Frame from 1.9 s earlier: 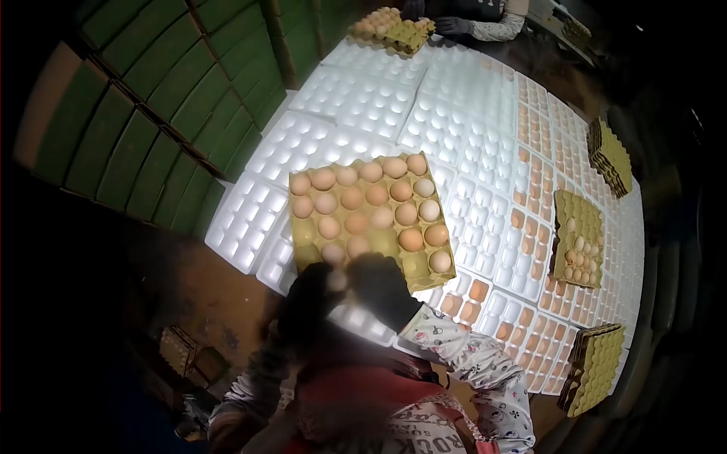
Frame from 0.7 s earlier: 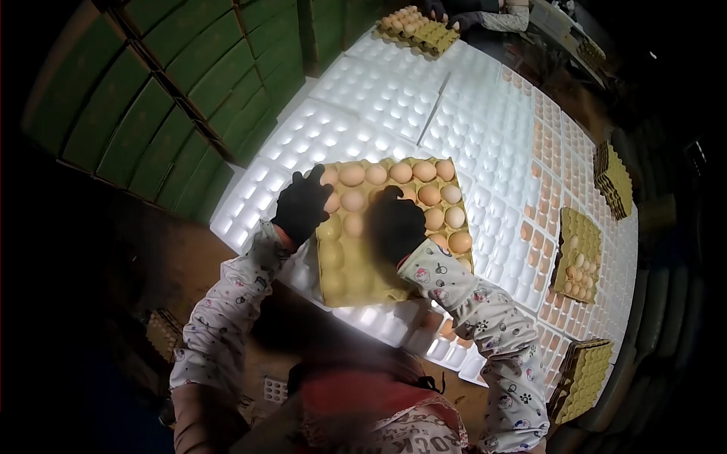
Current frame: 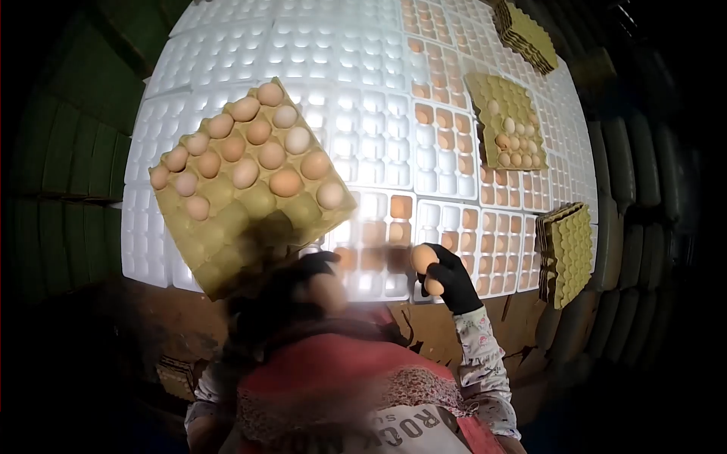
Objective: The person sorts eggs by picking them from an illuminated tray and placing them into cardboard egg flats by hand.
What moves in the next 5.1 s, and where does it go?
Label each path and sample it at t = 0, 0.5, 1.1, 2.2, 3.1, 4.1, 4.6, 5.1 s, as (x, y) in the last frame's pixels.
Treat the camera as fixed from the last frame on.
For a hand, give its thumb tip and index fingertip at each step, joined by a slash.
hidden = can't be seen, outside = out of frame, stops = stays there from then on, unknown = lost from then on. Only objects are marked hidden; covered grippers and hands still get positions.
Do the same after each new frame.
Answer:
handful of eggs: (428, 268) (429, 266) (437, 279) hidden hidden hidden hidden hidden
handful of eggs: hidden hidden hidden hidden (151, 208) (317, 118) (443, 146) (436, 122)
handful of eggs: hidden hidden hidden hidden (190, 158) (461, 190) (463, 147) (459, 133)
left hand: (319, 307)/(329, 272) (333, 298)/(345, 284) (436, 251)/(435, 250) unknown
right hand: (427, 263)/(418, 252) (415, 282)/(422, 266) (461, 263)/(462, 257) unknown

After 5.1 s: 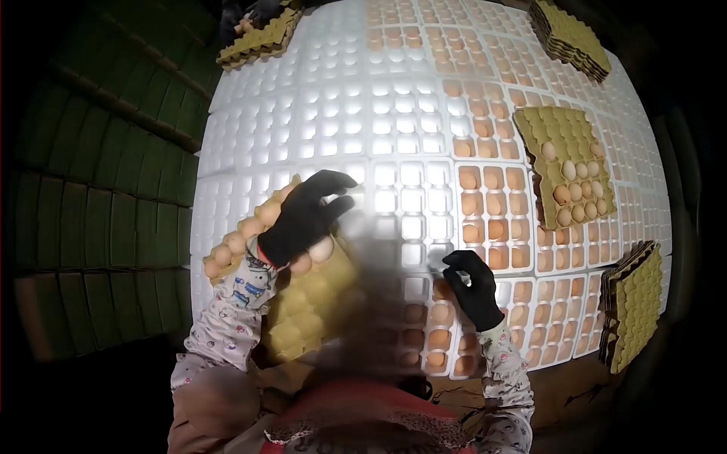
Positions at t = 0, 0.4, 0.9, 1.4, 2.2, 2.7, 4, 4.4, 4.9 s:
handful of eggs: hidden hidden (255, 256) (241, 259) (240, 228) (418, 231) hidden hidden hidden
handful of eggs: hidden (353, 302) (337, 268) (321, 232) (352, 212) (452, 219) hidden hidden hidden
handful of eggs: hidden hidden hidden hidden hidden hidden (223, 242) (224, 263) (212, 253)
handful of eggs: hidden hidden hidden hidden hidden hidden (291, 186) (286, 204) (358, 186)
left hand: (353, 207)/(356, 194) (302, 272)/(296, 254) (229, 262)/(236, 251) (212, 266)/(221, 250) (253, 239)/(246, 223) (411, 228)/(423, 215) (225, 251)/(210, 238) (221, 280)/(208, 261) (206, 261)/(203, 246)
right hand: (447, 274)/(448, 264) (359, 309)/(344, 286) (307, 244)/(309, 245) (324, 244)/(319, 220) (339, 213)/(334, 208) (452, 229)/(451, 210) (284, 206)/(284, 187) (294, 198)/(294, 185) (265, 219)/(268, 211)

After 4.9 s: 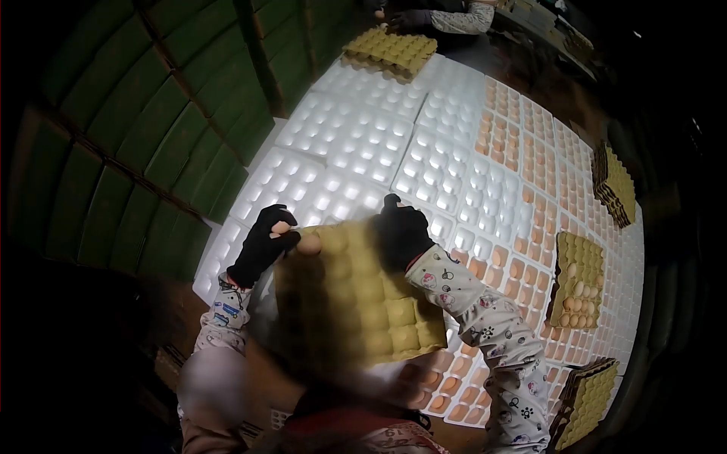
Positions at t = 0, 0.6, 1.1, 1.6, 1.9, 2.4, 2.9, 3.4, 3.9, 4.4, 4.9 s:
yellow cardboard egg flat: (359, 293) (359, 293) (359, 293) (382, 293) (387, 302) (534, 395) stops
handful of eggs: (286, 234) (418, 222) (482, 216) (468, 266) (468, 266) hidden hidden hidden hidden hidden hidden
handful of eggs: (460, 243) (518, 256) (517, 220) hidden hidden hidden hidden hidden hidden hidden hidden
handful of eggs: hidden hidden hidden hidden hidden hidden hidden (291, 358) (289, 327) (300, 307) (352, 342)
handful of eggs: hidden hidden hidden hidden hidden hidden hidden (420, 352) (387, 353) (393, 351) (391, 370)
left hand: (292, 242)/(291, 224) (434, 238)/(441, 212) (478, 226)/(497, 211) (411, 233)/(425, 205) (247, 302)/(245, 286) (297, 330)/(283, 307) (325, 372)/(324, 355) (297, 359)/(305, 345) (295, 334)/(293, 313) (307, 325)/(304, 302) (361, 346)/(375, 334)
right hand: (385, 234)/(388, 229) (513, 260)/(516, 250) (519, 227)/(519, 219) (438, 320)/(441, 302) (452, 359)/(458, 346) (530, 441)/(539, 438) (417, 350)/(416, 344) (403, 358)/(406, 342) (389, 355)/(386, 348) (378, 366)/(380, 344) (387, 382)/(395, 361)

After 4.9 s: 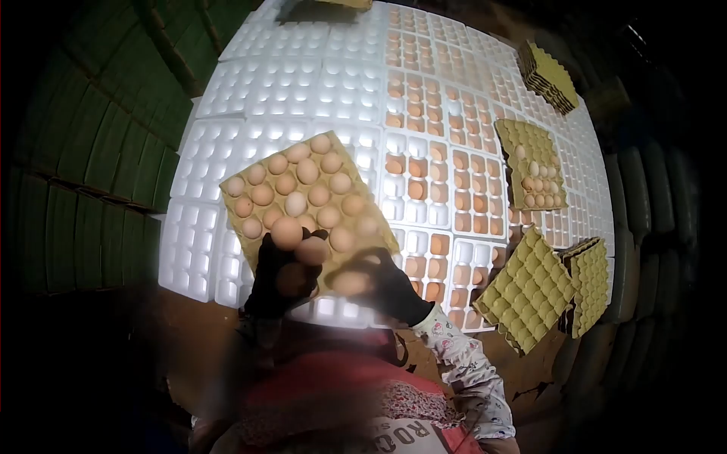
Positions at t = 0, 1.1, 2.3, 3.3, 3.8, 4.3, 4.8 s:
yellow cardboard egg flat: (307, 213) (307, 213) (220, 224) stops
handful of eggs: (298, 252) (409, 206) hidden hidden hidden hidden hidden
handful of eggs: (354, 279) (439, 212) hidden hidden hidden hidden hidden
handful of eggs: hidden hidden hidden (169, 188) (156, 172) (167, 162) (165, 176)
handful of eggs: hidden hidden hidden hidden (215, 157) (218, 164) (278, 208)
left hand: (306, 251)/(320, 238) (403, 206)/(410, 195) (176, 227)/(176, 220) (169, 196)/(170, 182) (162, 174)/(161, 156) (172, 167)/(175, 155) (158, 178)/(181, 161)
right hand: (356, 294)/(356, 268) (438, 212)/(443, 205) (273, 233)/(285, 215) (183, 185)/(188, 183) (208, 163)/(214, 146) (206, 162)/(211, 163) (219, 154)/(221, 153)

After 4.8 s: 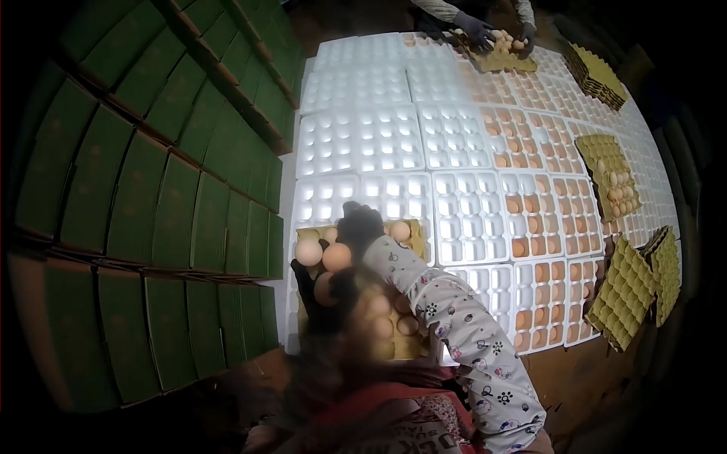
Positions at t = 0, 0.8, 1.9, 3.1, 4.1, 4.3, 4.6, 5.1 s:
handful of eggs: (324, 261) (487, 301) hidden hidden hidden hidden hidden hidden
handful of eggs: (437, 270) (517, 309) hidden hidden hidden hidden hidden hidden
handful of eggs: hidden hidden (385, 332) hidden (460, 353) hidden hidden hidden
handful of eggs: hidden hidden (405, 328) hidden (478, 334) (478, 340) hidden hidden
left hand: (318, 265)/(337, 242) (477, 314)/(493, 300) (384, 336)/(388, 325) (373, 285)/(376, 271) (452, 357)/(463, 344) (447, 345)/(462, 332) (470, 280)/(474, 275) (331, 331)/(332, 319)
right hand: (347, 220)/(348, 218) (512, 316)/(514, 303) (404, 337)/(405, 323) (399, 276)/(402, 269) (479, 346)/(476, 337) (486, 347)/(488, 339) (489, 342)/(490, 336) (383, 317)/(378, 300)

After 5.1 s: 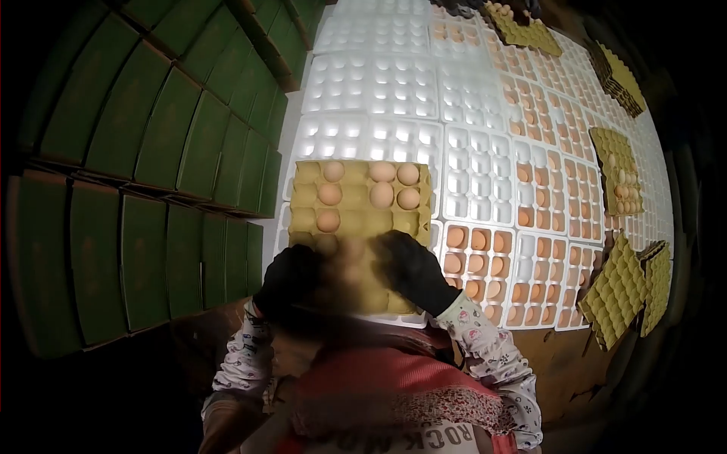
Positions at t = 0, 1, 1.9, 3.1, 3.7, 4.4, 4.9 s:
handful of eggs: hidden (321, 299) (324, 212) (505, 186) (491, 188) (483, 193) (478, 196)
handful of eggs: hidden (345, 267) (405, 253) (531, 243) (521, 188) hidden hidden
left hand: (323, 275)/(325, 261) (319, 307)/(318, 287) (323, 234)/(323, 210) (504, 206)/(512, 182) (497, 186)/(492, 169) (485, 195)/(493, 185) (365, 196)/(366, 184)
right hand: (383, 263)/(380, 242) (336, 276)/(343, 252) (406, 245)/(397, 235) (533, 239)/(531, 230) (517, 188)/(520, 176) (616, 180)/(618, 181) (555, 155)/(550, 151)

